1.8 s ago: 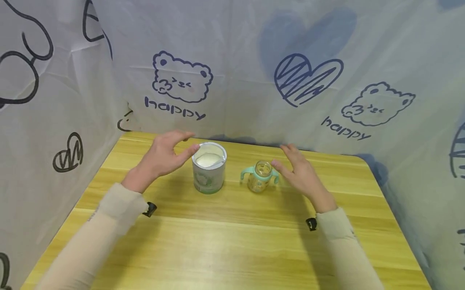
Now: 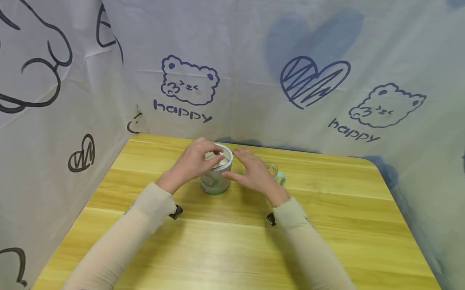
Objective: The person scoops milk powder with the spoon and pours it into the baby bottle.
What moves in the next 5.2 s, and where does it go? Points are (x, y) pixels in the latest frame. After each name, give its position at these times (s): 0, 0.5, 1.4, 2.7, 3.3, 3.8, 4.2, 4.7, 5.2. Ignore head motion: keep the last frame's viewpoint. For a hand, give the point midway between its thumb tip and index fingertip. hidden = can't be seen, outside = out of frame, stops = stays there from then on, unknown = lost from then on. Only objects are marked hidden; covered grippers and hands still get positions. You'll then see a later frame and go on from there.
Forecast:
left hand: (223, 155) (218, 152) (213, 150) (215, 151) (214, 153) (215, 151) (211, 154) (208, 151) (201, 142)

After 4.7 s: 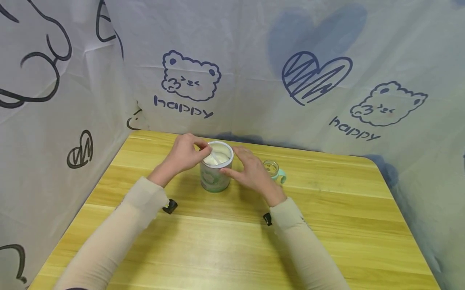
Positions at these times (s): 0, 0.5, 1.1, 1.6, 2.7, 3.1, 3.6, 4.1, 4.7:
white plastic measuring spoon: (214, 156) (213, 152) (211, 151) (213, 156) (212, 150) (212, 145) (213, 147) (210, 151) (210, 155)
left hand: (210, 149) (202, 140) (204, 141) (209, 147) (203, 138) (204, 134) (206, 136) (207, 141) (208, 146)

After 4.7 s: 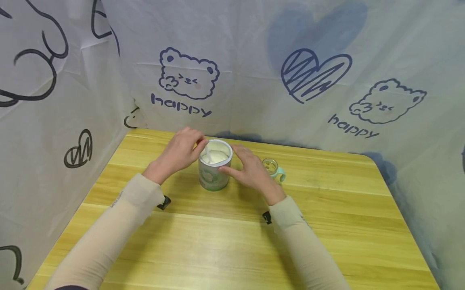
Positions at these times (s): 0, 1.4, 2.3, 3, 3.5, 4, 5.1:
white plastic measuring spoon: (209, 154) (208, 146) (210, 145) (209, 140) (222, 139) (237, 141) (259, 150)
left hand: (206, 144) (196, 134) (202, 133) (196, 129) (209, 127) (224, 131) (245, 142)

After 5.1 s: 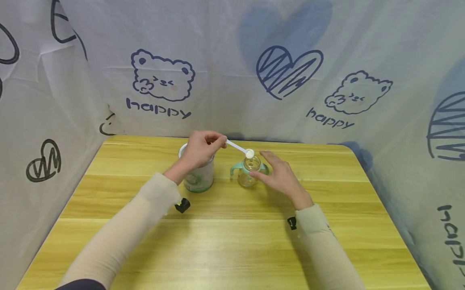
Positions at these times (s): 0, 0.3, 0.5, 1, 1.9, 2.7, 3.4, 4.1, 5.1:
white plastic measuring spoon: (240, 148) (241, 150) (242, 151) (244, 153) (247, 159) (243, 160) (245, 162) (240, 152) (213, 141)
left hand: (226, 141) (227, 143) (229, 144) (232, 146) (235, 160) (232, 163) (233, 166) (227, 150) (196, 136)
right hand: (253, 161) (251, 164) (251, 165) (251, 164) (251, 164) (250, 165) (249, 165) (249, 165) (239, 155)

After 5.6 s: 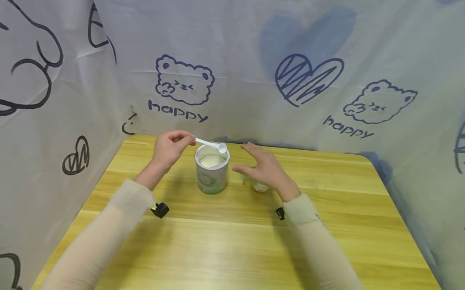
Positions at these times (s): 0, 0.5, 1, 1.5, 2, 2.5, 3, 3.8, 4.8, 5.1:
white plastic measuring spoon: (211, 144) (203, 150) (203, 153) (204, 155) (207, 157) (209, 161) (210, 162) (206, 155) (205, 145) (210, 143)
left hand: (195, 139) (188, 144) (189, 148) (193, 150) (198, 155) (204, 156) (206, 157) (196, 144) (189, 137) (193, 137)
right hand: (236, 156) (226, 158) (220, 159) (219, 159) (220, 159) (220, 158) (220, 158) (220, 158) (229, 157) (239, 156)

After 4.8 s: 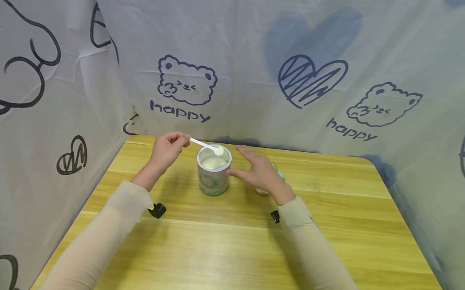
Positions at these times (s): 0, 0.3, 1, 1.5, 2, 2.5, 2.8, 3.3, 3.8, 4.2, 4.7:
white plastic measuring spoon: (207, 146) (212, 144) (232, 143) (245, 145) (252, 149) (255, 153) (256, 153) (259, 156) (259, 157) (261, 158) (263, 163)
left hand: (190, 138) (195, 138) (215, 137) (227, 138) (234, 142) (237, 146) (239, 146) (241, 147) (245, 148) (248, 151) (251, 160)
right hand: (231, 159) (241, 158) (259, 161) (264, 164) (265, 168) stops

